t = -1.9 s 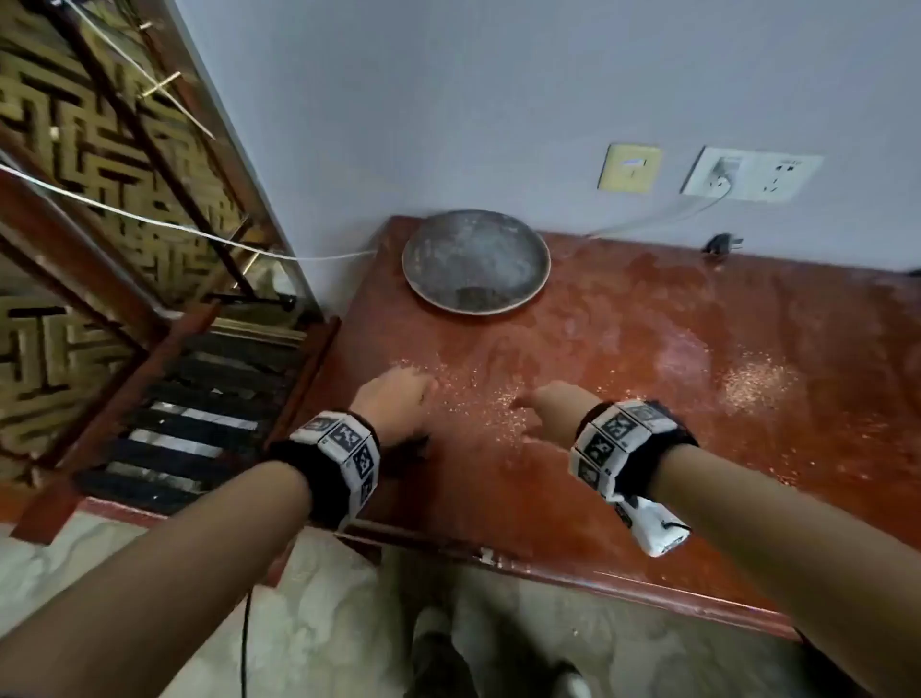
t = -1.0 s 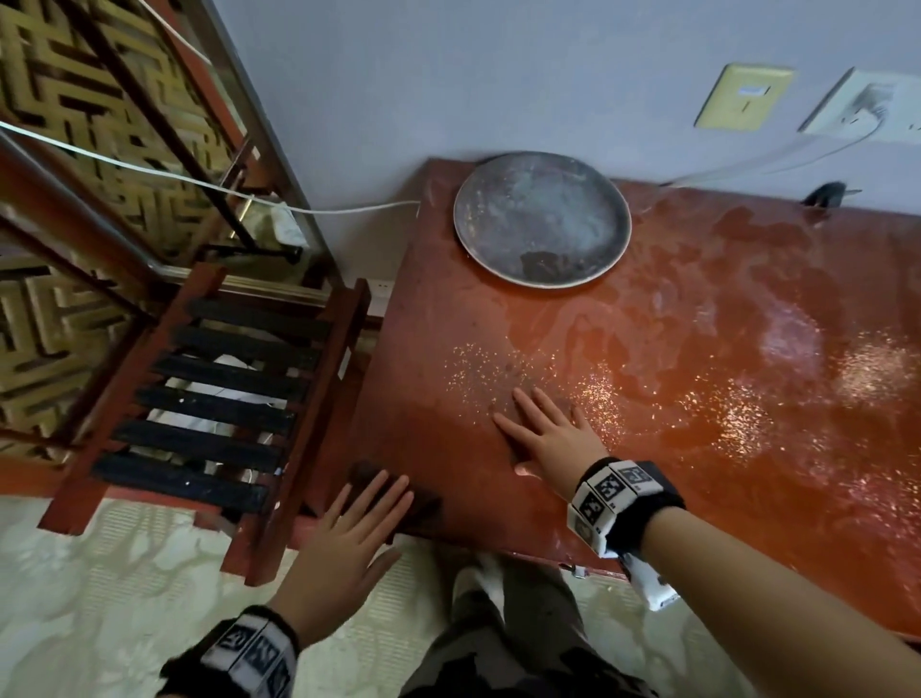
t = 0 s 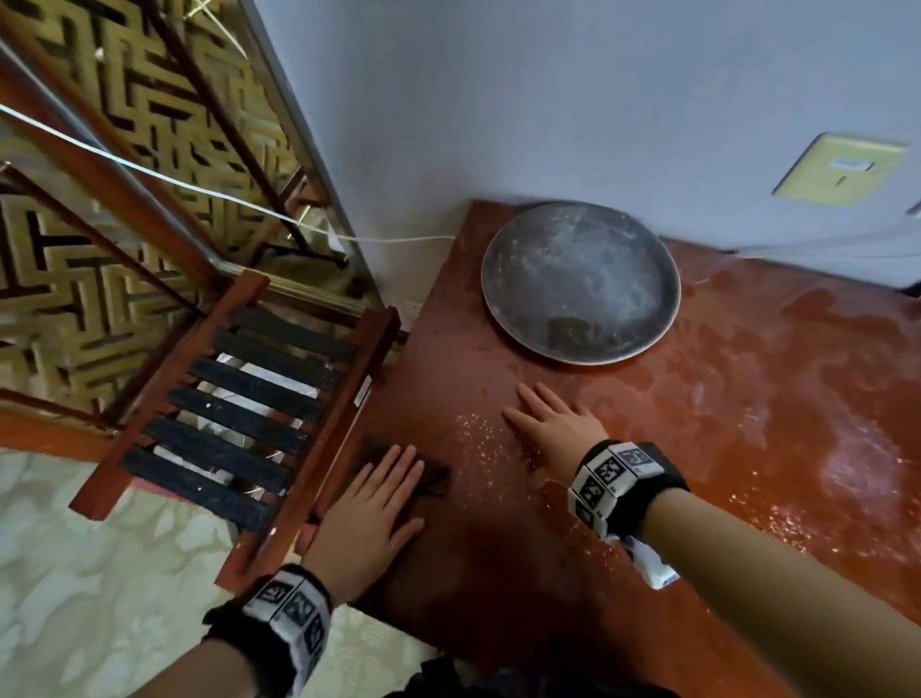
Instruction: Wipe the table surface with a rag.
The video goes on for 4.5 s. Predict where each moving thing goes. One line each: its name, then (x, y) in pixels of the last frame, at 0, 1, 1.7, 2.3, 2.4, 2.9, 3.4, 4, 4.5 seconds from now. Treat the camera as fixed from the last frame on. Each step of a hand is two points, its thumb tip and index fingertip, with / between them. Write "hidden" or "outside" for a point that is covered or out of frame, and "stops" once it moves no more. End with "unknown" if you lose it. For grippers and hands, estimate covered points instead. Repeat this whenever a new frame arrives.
dark brown rag: (406, 468) (439, 410) (447, 416) (455, 392) (461, 371) (455, 375) (450, 392) (456, 352) (460, 328)
left hand: (421, 510)/(412, 479) (445, 431)/(438, 419) (435, 449)/(450, 423) (445, 447)/(464, 394) (453, 402)/(469, 359) (447, 406)/(463, 377) (444, 421)/(462, 396) (443, 365)/(462, 335) (455, 344)/(468, 314)
right hand: (534, 477)/(502, 399) (527, 485)/(501, 396) (527, 484)/(501, 395) (524, 481)/(501, 395) (524, 481)/(501, 395) (522, 473)/(499, 391) (514, 448)/(507, 368) (513, 420)/(498, 355) (501, 393)/(484, 331)

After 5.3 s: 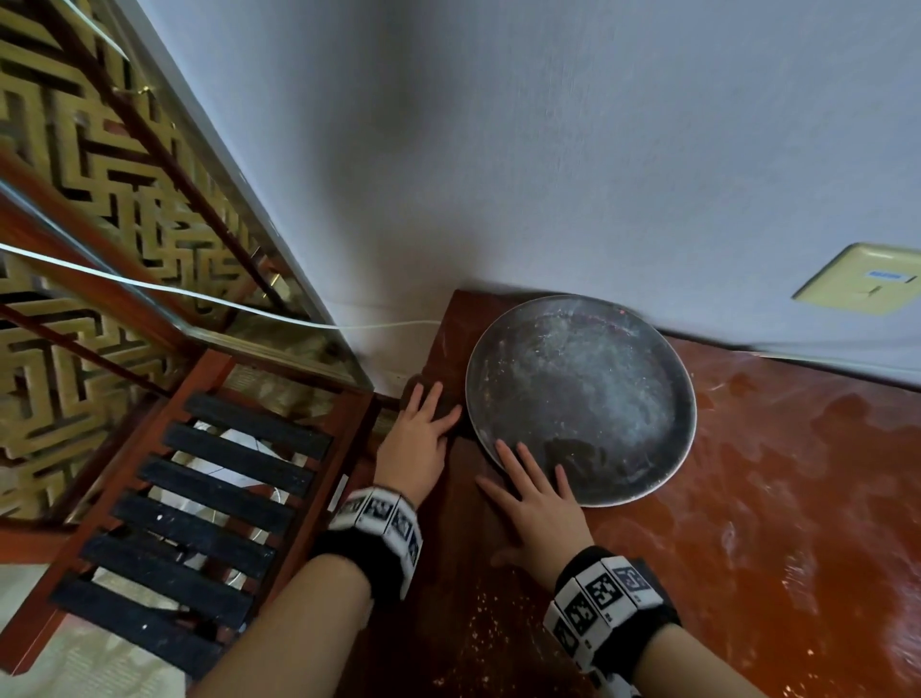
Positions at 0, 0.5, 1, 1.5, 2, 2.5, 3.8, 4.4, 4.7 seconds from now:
dark brown rag: (443, 407) (460, 475) (457, 602) (496, 537) (452, 583) (457, 542) (491, 686) outside outside
left hand: (442, 430)/(462, 398) (451, 505)/(472, 468) (478, 656)/(503, 591) (424, 648)/(429, 566) (424, 648)/(430, 569) (424, 649)/(431, 572) outside/(402, 692) outside outside
right hand: (493, 555)/(474, 468) (527, 599)/(522, 484) (477, 634)/(455, 581) (522, 607)/(499, 557) (479, 611)/(473, 594) (481, 602)/(470, 575) outside/(494, 654) outside outside

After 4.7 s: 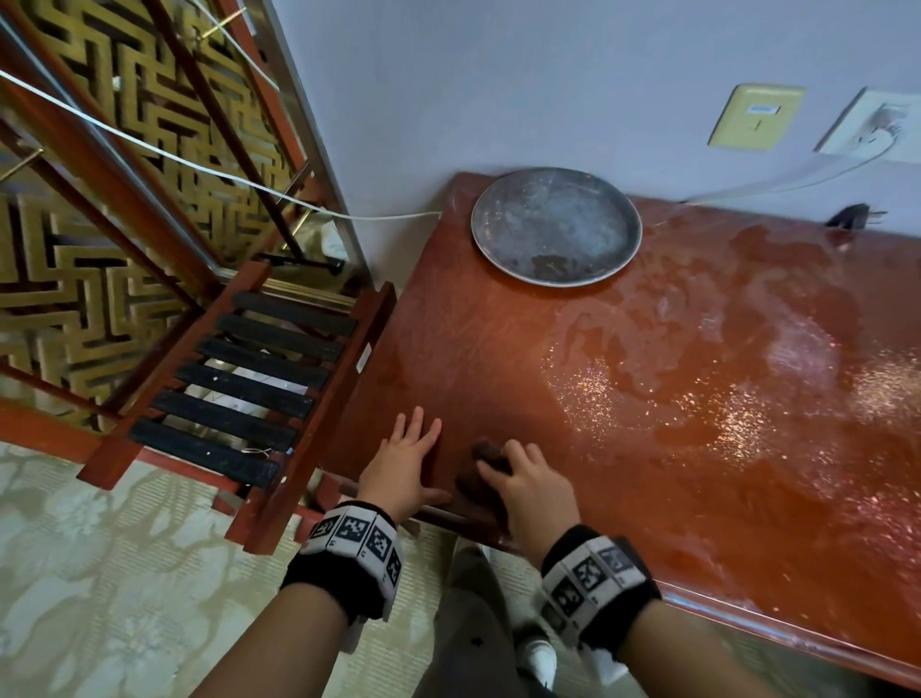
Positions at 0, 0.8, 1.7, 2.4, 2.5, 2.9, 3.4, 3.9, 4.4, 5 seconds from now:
dark brown rag: (481, 472) (550, 468) (594, 427) (601, 403) (542, 416) (580, 397) (529, 412) (591, 397) (642, 375) (575, 361)
left hand: (448, 490)/(438, 409) (480, 515)/(467, 427) (495, 499)/(481, 417) (520, 481)/(506, 397) (521, 474)/(508, 391) (495, 447)/(497, 372) (456, 366)/(499, 339) (491, 354)/(521, 320) (521, 378)/(525, 326) (498, 356)/(515, 301)
right hand: (508, 533)/(481, 485) (572, 524)/(558, 465) (631, 454)/(612, 417) (636, 418)/(623, 384) (576, 423)/(562, 388) (605, 395)/(595, 361) (536, 411)/(521, 373) (596, 377)/(585, 343) (649, 338)/(650, 314) (586, 345)/(575, 311)

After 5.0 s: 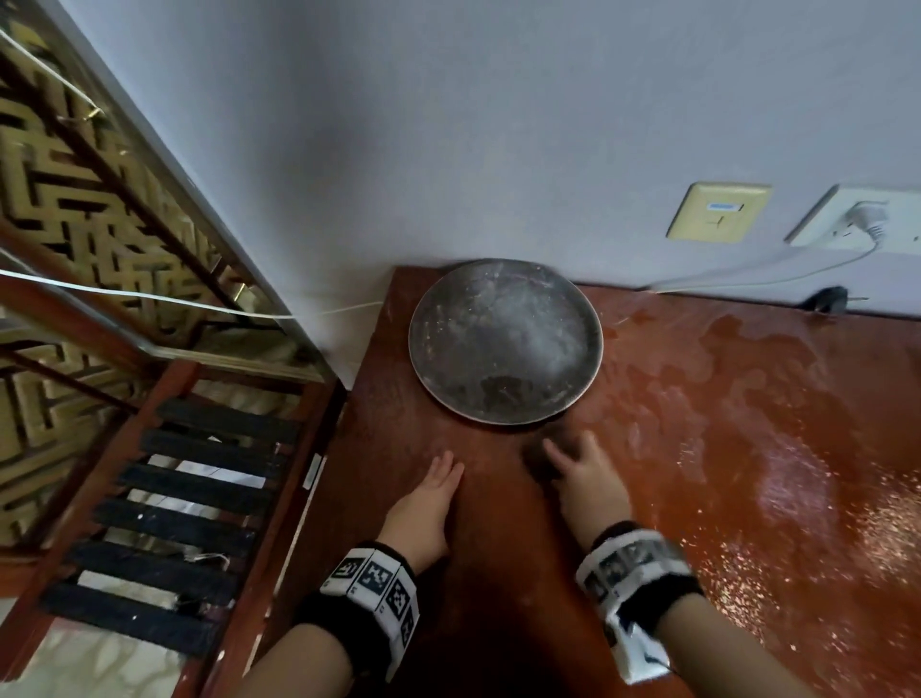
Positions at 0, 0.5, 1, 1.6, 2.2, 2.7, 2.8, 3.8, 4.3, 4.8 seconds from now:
dark brown rag: (547, 450) (585, 433) (604, 421) (599, 416) (591, 413) (604, 431) (604, 431) (604, 431) (604, 431) (602, 423)
round gray metal tray: (505, 341) (505, 341) (505, 341) (505, 341) (505, 341) (502, 346) (501, 348) (720, 408) (783, 484) (810, 488)
left hand: (448, 529)/(464, 449) (472, 533)/(462, 442) (478, 532)/(470, 443) (480, 533)/(473, 436) (525, 490)/(527, 421) (474, 393)/(424, 325) (469, 395)/(421, 325) (681, 450)/(650, 342) (745, 500)/(741, 402) (596, 437)/(597, 385)
right hand: (552, 497)/(536, 451) (594, 453)/(587, 415) (609, 438)/(611, 404) (602, 437)/(602, 402) (594, 432)/(591, 397) (561, 395)/(593, 317) (557, 398)/(587, 319) (791, 507)/(867, 421) (873, 596)/outside (625, 455)/(610, 408)

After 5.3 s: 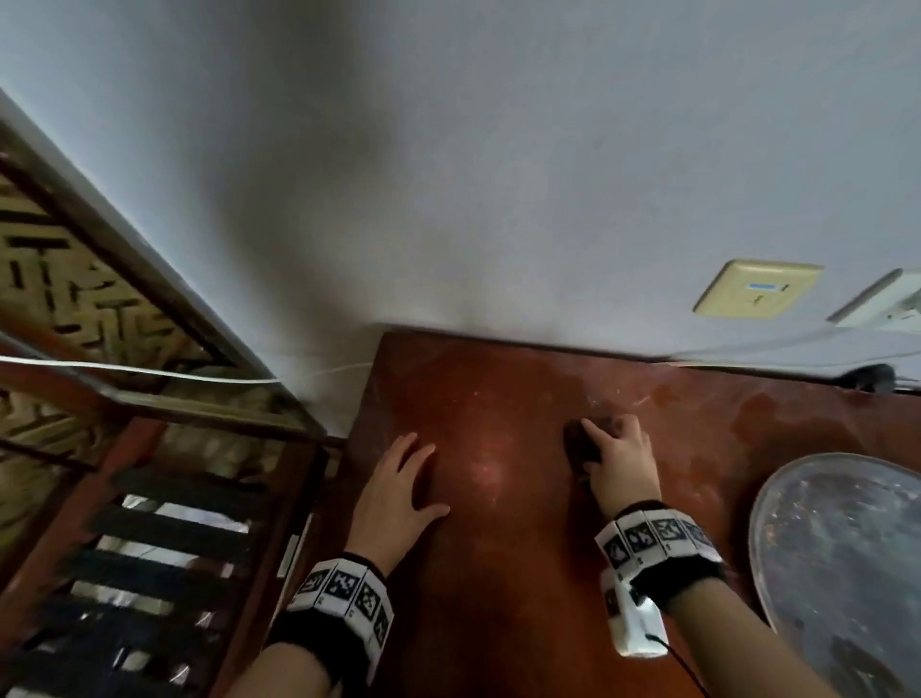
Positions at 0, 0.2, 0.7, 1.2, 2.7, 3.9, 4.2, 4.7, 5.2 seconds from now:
dark brown rag: (584, 445) (441, 477) (470, 479) (468, 442) (405, 523) (413, 348) (496, 389) (528, 393) (523, 359)
left hand: (450, 501)/(434, 438) (430, 481)/(413, 419) (475, 473)/(468, 426) (477, 446)/(473, 413) (403, 562)/(412, 518) (419, 368)/(419, 334) (485, 411)/(503, 378) (520, 420)/(539, 385) (527, 392)/(534, 358)
right hand: (596, 457)/(583, 412) (451, 493)/(431, 459) (476, 492)/(459, 455) (537, 470)/(540, 404) (504, 467)/(511, 389) (539, 456)/(546, 382) (537, 457)/(545, 382) (572, 458)/(579, 378) (572, 457)/(582, 377)

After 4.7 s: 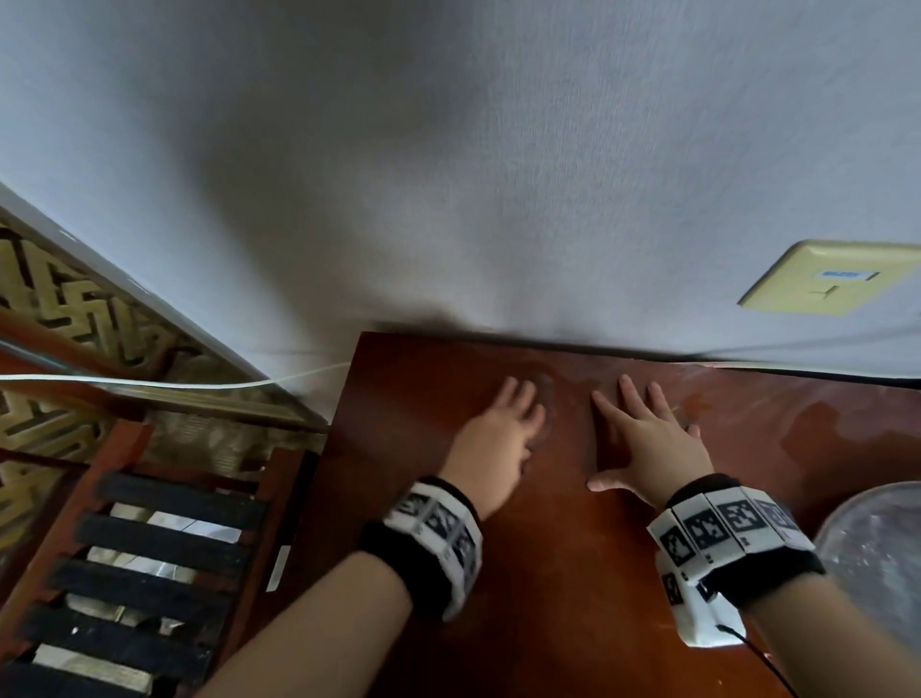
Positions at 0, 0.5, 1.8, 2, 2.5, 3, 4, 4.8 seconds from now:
dark brown rag: (530, 407) (523, 365) (609, 379) (637, 382) (521, 439) (536, 489) (664, 365) (541, 484)
left hand: (520, 439)/(545, 396) (530, 404)/(539, 361) (522, 477)/(516, 390) (512, 485)/(515, 390) (510, 475)/(515, 388) (502, 466)/(514, 386) (497, 496)/(516, 390) (426, 609)/(459, 479)
right hand: (584, 484)/(593, 384) (584, 483)/(597, 384) (608, 396)/(612, 354) (669, 399)/(642, 353) (528, 471)/(504, 419) (553, 514)/(519, 485) (674, 382)/(664, 364) (559, 490)/(523, 456)

